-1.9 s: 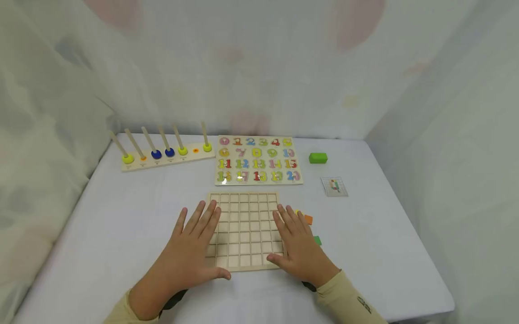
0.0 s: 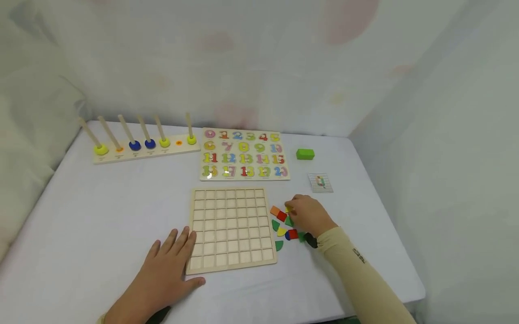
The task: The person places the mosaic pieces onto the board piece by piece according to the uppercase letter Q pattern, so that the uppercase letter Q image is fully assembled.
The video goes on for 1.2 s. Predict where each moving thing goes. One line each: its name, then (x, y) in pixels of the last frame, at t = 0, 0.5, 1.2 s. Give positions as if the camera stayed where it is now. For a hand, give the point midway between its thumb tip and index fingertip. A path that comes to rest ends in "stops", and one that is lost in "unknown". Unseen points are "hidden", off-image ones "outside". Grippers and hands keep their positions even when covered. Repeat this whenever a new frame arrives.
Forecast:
yellow quarter-circle tile: (289, 208) (253, 203) (220, 205)
right hand: (283, 212) (249, 205) (214, 210)

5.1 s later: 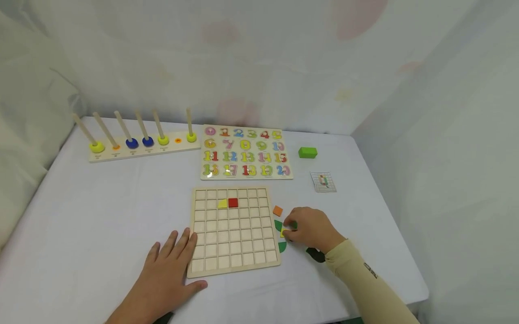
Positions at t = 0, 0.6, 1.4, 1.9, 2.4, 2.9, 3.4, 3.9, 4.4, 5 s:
yellow quarter-circle tile: (284, 231) (282, 230) (286, 228) (262, 213) (246, 205) (243, 203) stops
orange square tile: (300, 213) (300, 213) (300, 213) (300, 213) (300, 213) (300, 213) (300, 214) (301, 214) (301, 214) (282, 210)
right hand: (279, 232) (278, 233) (278, 231) (255, 215) (239, 209) (234, 209) (248, 211) (274, 218) (295, 220) (278, 217)

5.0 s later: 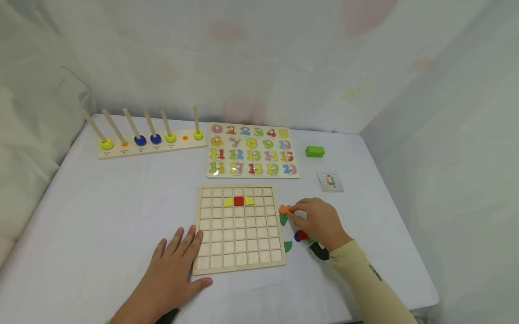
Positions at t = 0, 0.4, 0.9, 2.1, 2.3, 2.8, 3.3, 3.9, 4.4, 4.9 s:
orange square tile: (288, 210) (241, 213) (228, 211) stops
orange square tile: (282, 209) (282, 209) (282, 209) (290, 209) (271, 212) (228, 221) stops
green quarter-circle tile: (288, 246) (288, 246) (288, 246) (288, 246) (288, 246) (288, 246) (288, 246) (288, 244) (276, 238) (237, 231)
right hand: (284, 216) (234, 219) (223, 216) (282, 214) (264, 216) (223, 228) (248, 212) (283, 248) (271, 241) (235, 235)

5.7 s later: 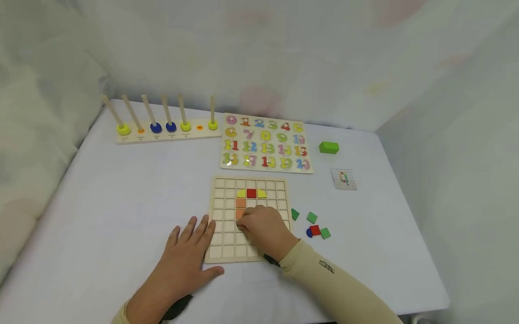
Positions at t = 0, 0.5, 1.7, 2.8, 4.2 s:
red square tile: (315, 230) hidden (254, 225) stops
green quarter-circle tile: (295, 214) (295, 214) (295, 214) (295, 214) (269, 229)
right hand: (232, 229) (275, 206) (247, 231) (300, 199) (265, 231)

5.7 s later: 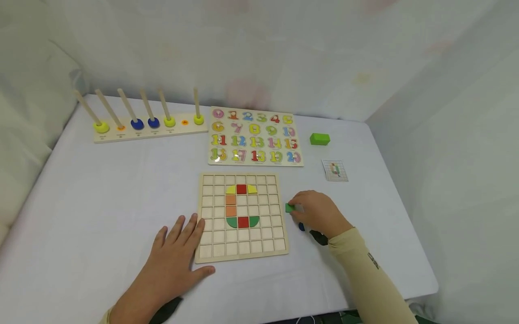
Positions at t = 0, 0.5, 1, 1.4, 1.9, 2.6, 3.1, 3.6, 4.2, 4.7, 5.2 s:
green square tile: (289, 208) (291, 202) (288, 200) (288, 201) (286, 199) (268, 200) (252, 199) stops
green square tile: (318, 227) (318, 227) (318, 227) (318, 227) (318, 227) (318, 227) (318, 227) (318, 227) (290, 216) (252, 210) (252, 210)
right hand: (284, 212) (286, 206) (283, 205) (283, 204) (281, 203) (263, 202) (248, 204) (301, 214) (285, 219) (245, 216) (250, 215)

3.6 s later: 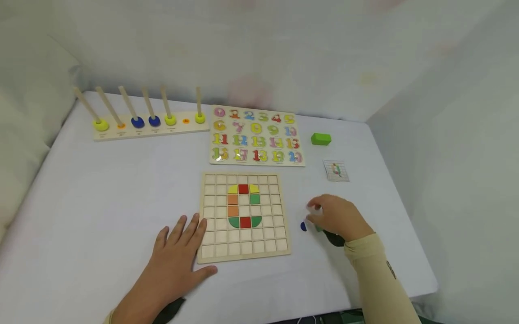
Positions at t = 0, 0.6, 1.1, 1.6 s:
green square tile: (319, 229) (293, 216) (255, 210) (255, 211)
right hand: (303, 214) (287, 219) (248, 216) (253, 215)

